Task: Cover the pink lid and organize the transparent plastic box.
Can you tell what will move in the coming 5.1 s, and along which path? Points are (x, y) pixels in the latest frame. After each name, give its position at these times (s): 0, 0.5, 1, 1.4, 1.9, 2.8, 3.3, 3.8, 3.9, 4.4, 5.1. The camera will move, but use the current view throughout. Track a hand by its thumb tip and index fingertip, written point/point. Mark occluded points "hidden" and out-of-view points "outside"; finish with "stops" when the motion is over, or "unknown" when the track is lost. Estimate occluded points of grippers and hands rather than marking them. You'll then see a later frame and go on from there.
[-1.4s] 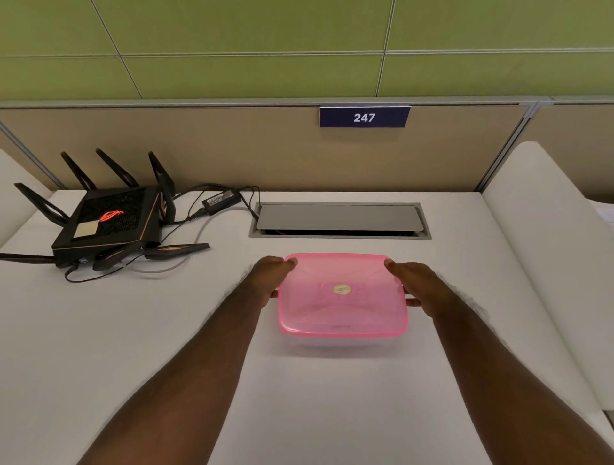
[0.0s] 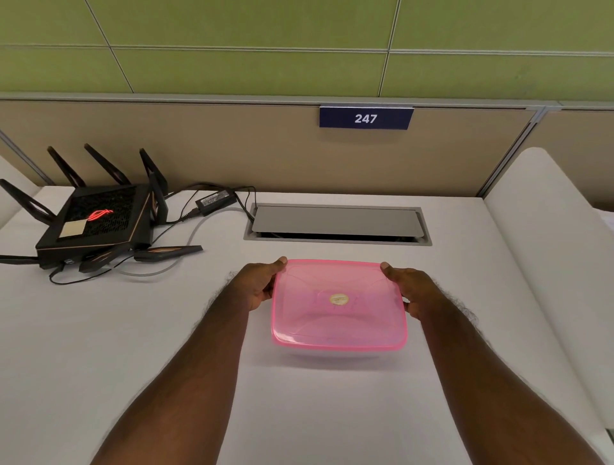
left hand: (287, 261)/(286, 272) (286, 261)/(283, 268) (285, 261)/(283, 269) (286, 256)/(284, 268) (286, 259)/(282, 267) (279, 258)/(283, 269) (275, 320)/(277, 319) (276, 289)/(279, 294) (279, 279)/(280, 286) (287, 264)/(288, 276) (288, 266)/(289, 272)
right hand: (382, 263)/(387, 274) (381, 263)/(382, 275) (381, 262)/(382, 274) (384, 266)/(385, 275) (384, 264)/(384, 273) (390, 278)/(385, 288) (395, 316)/(394, 318) (361, 286)/(379, 264) (321, 269)/(327, 249) (280, 259)/(294, 266) (286, 257)/(302, 266)

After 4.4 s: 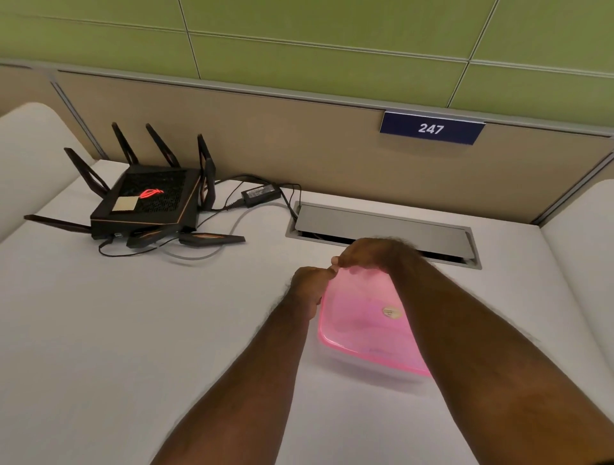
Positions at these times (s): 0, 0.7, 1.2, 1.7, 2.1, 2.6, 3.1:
transparent plastic box with pink lid: (386, 321) (387, 322) (391, 324) (393, 326) (392, 326) (357, 346) (302, 430)
left hand: (336, 268)/(334, 281) (335, 270)/(334, 277) (327, 315)/(328, 316) (330, 334)/(326, 338) (327, 337)/(325, 337) (283, 359)/(283, 362) (213, 462)/(212, 457)
right hand: (330, 262)/(340, 271) (335, 261)/(349, 272) (455, 329)/(474, 327) (452, 365)/(447, 368) (449, 363)/(447, 367) (424, 391)/(422, 398) outside

